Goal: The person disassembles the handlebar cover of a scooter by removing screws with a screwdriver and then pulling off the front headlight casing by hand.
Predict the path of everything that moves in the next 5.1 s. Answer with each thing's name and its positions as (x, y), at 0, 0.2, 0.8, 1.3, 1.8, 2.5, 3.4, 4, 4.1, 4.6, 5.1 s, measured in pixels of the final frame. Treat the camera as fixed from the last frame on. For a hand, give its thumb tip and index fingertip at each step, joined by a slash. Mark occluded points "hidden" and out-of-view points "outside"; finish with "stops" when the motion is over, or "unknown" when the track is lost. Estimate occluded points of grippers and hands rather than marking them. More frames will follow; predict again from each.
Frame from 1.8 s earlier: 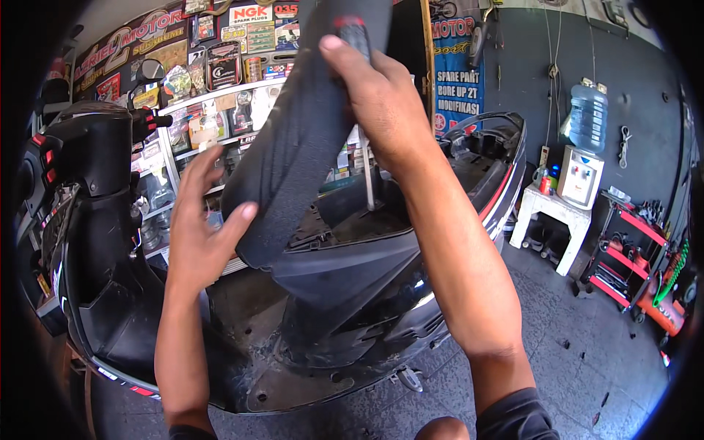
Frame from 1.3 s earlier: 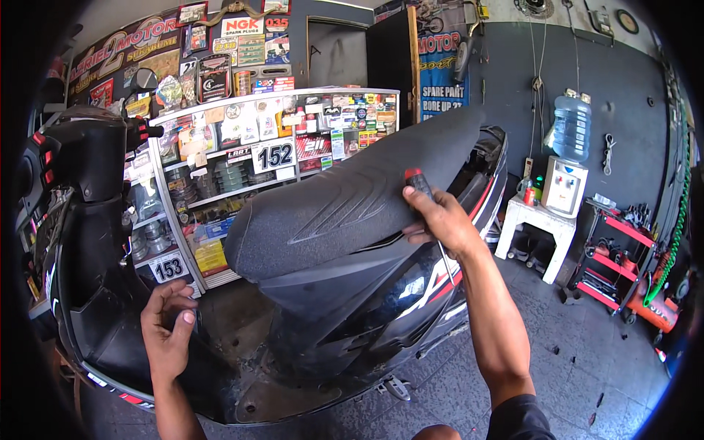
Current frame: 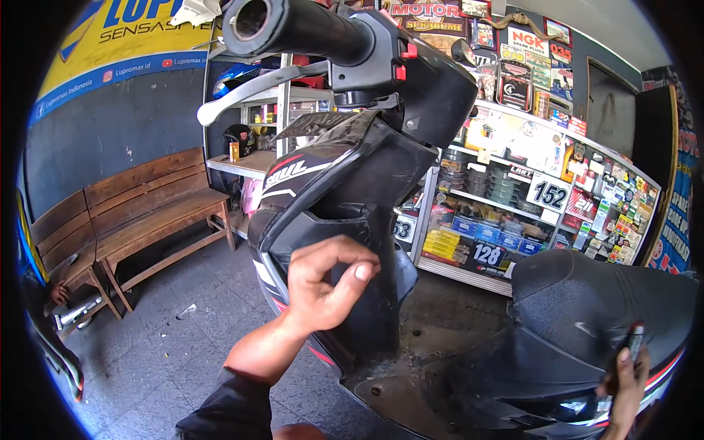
red and black screwdriver: (632, 346) (569, 333) (507, 203) (494, 207) (485, 204) (485, 203) (482, 192) (498, 190) (501, 191) (496, 197) (486, 206)
scooter handlebar with black cover: (401, 77) (401, 77) (400, 73) (342, 64) (397, 75) stops
left hand: (369, 260)/(371, 257) (378, 238)/(377, 232) (255, 108)/(233, 84) (513, 346)/(480, 334) (449, 151)/(462, 157) (448, 144)/(459, 155) (443, 142)/(463, 145) (446, 140)/(465, 143) (445, 140)/(464, 144) (446, 143)/(464, 146) (445, 137)/(459, 144)
right hand: (627, 345)/(630, 334) (549, 339)/(559, 328) (518, 237)/(564, 221) (500, 238)/(529, 229) (485, 227)/(517, 211) (484, 226)/(517, 216) (469, 220)/(493, 196) (526, 225)/(546, 200) (539, 219)/(549, 206) (514, 217)/(530, 201) (501, 218)/(503, 211)

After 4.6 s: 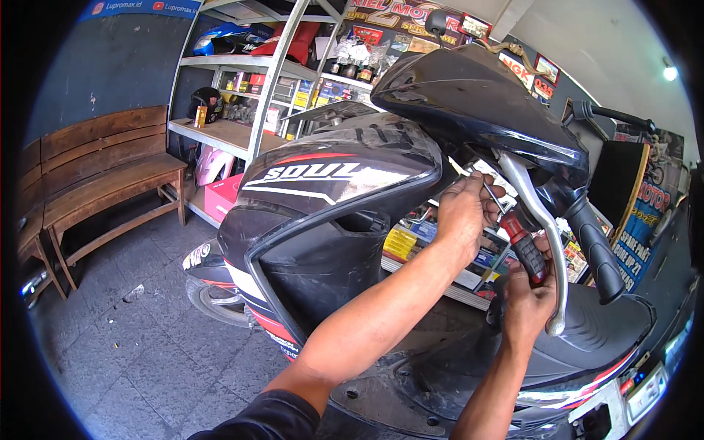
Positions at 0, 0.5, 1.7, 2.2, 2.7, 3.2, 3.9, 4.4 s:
red and black screwdriver: (514, 228) (504, 233) (580, 309) (551, 324) (600, 349) hidden (283, 128) (313, 142)
scooter handlebar with black cover: (482, 107) (482, 107) (422, 158) (433, 144) (453, 95) (447, 91) (449, 119) (449, 119)
left hand: (476, 170)/(491, 177) (476, 164)/(485, 173) (463, 293)/(468, 303) (463, 313)/(474, 378) (406, 245)/(376, 380) (390, 145)/(314, 246) (405, 147)/(386, 176) (410, 155)/(401, 184)
right hand: (531, 248)/(540, 236) (522, 247)/(517, 240) (588, 323)/(574, 320) (546, 345)/(530, 338) (608, 361)/(572, 385) unknown

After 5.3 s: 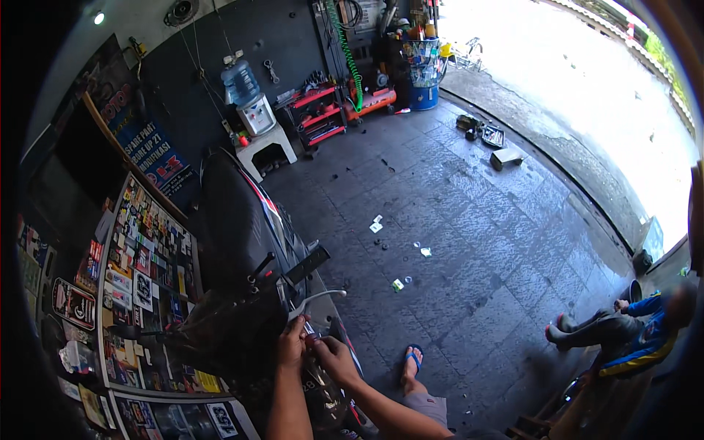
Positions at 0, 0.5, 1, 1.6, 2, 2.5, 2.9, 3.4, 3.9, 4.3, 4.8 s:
red and black screwdriver: (312, 340) (319, 342) (315, 344) (330, 339) (358, 335) (389, 292) (275, 224) (233, 256) (230, 250) (249, 209) (386, 271)
left hand: (299, 314)/(306, 317) (302, 312)/(309, 317) (293, 311)/(298, 311) (294, 305)/(309, 301) (303, 298)/(313, 307) (303, 292)/(315, 299) (302, 301)/(310, 302) (310, 302)/(316, 308) (304, 299)/(310, 301) (307, 303)/(315, 309) (295, 312)/(300, 303)
right hand: (314, 339)/(312, 344) (315, 346)/(324, 339) (320, 343)/(319, 345) (331, 339)/(331, 342) (360, 343)/(369, 330) (414, 309)/(407, 286) (277, 211)/(296, 206) (235, 238)/(220, 231) (232, 230)/(216, 224) (255, 187)/(244, 177) (404, 272)/(396, 267)

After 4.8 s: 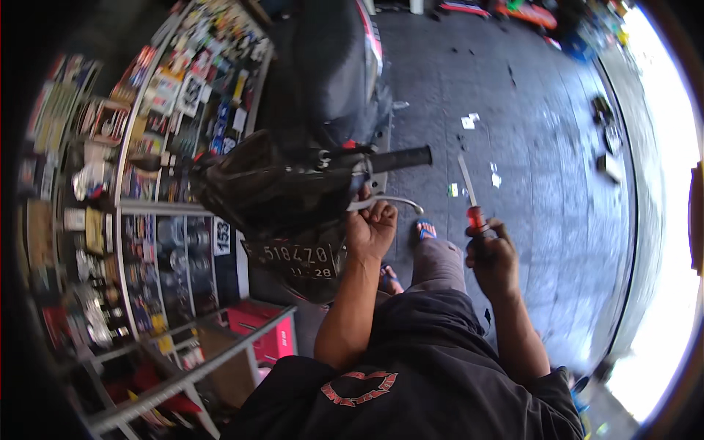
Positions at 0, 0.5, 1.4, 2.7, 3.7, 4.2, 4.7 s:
red and black screwdriver: (475, 217) (398, 263) (351, 236) (347, 232) (349, 230) (351, 235) (354, 224)
left hand: (354, 187)/(365, 182) (356, 185)/(366, 197) (352, 207)/(351, 215) (351, 199)/(357, 206) (350, 194)/(354, 201) (348, 191)/(354, 196) (351, 187)/(355, 194)
right hand: (491, 236)/(486, 221) (405, 284)/(406, 262) (356, 247)/(351, 235) (348, 236)/(356, 233) (350, 233)/(355, 229) (349, 229)/(350, 217) (349, 223)/(356, 212)

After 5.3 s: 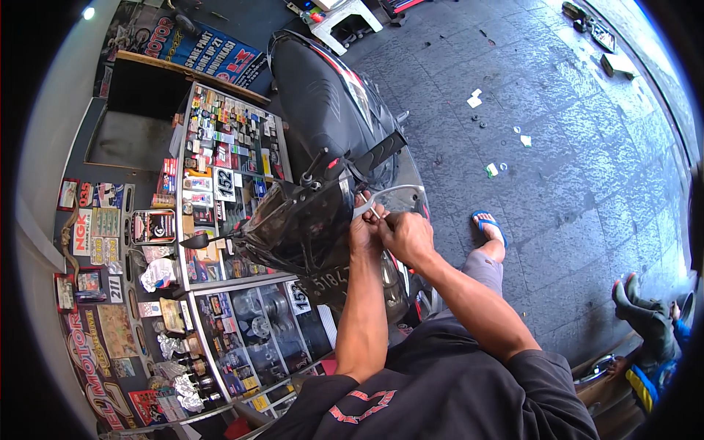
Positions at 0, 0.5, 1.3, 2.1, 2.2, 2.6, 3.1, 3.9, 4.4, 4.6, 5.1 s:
red and black screwdriver: (387, 225) (402, 243) (373, 196) (392, 274) (391, 274) hidden hidden (393, 282) (396, 281) (394, 281) (383, 281)
left hand: (357, 192)/(370, 191) (379, 224)/(377, 224) (368, 225)/(355, 194) (382, 217)/(358, 192) (385, 217)/(360, 194) (389, 217)/(362, 197) (388, 218)/(362, 199) (388, 220)/(366, 199) (391, 217)/(371, 205) (389, 216)/(367, 202) (389, 201)/(380, 199)
right hand: (384, 221)/(388, 222) (391, 221)/(396, 224) (364, 199)/(356, 202) (369, 232)/(366, 233) (367, 235)/(366, 224) (372, 232)/(372, 229) (371, 233)/(374, 230) (364, 227)/(369, 196) (373, 226)/(375, 196) (372, 225)/(373, 196) (371, 216)/(371, 205)

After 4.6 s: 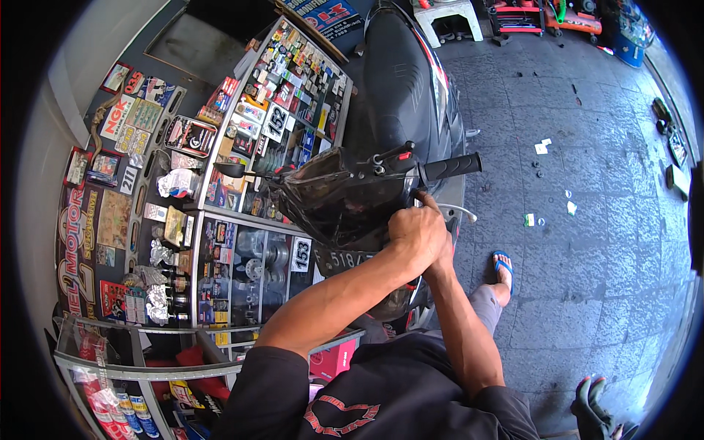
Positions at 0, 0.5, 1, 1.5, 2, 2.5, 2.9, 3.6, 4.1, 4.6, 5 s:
red and black screwdriver: (409, 287) (401, 283) (404, 284) (406, 284) (409, 284) (413, 281) (417, 278) (428, 287) (437, 295) (457, 297) (407, 196)
left hand: (434, 225)/(419, 202) (439, 211)/(431, 204) (437, 208)/(430, 203) (439, 210)/(433, 210) (439, 211)/(434, 210) (439, 211)/(436, 211) (437, 211)/(437, 215) (443, 215)/(440, 213) (428, 254)/(445, 272) (456, 295)/(465, 290) (407, 188)/(424, 215)
right hand: (414, 225)/(426, 199) (418, 218)/(421, 206) (411, 222)/(414, 211) (413, 216)/(415, 208) (409, 223)/(416, 209) (414, 219)/(418, 205) (418, 213)/(419, 203) (430, 201)/(424, 198) (445, 279)/(446, 278) (451, 239)/(448, 234) (436, 224)/(438, 191)

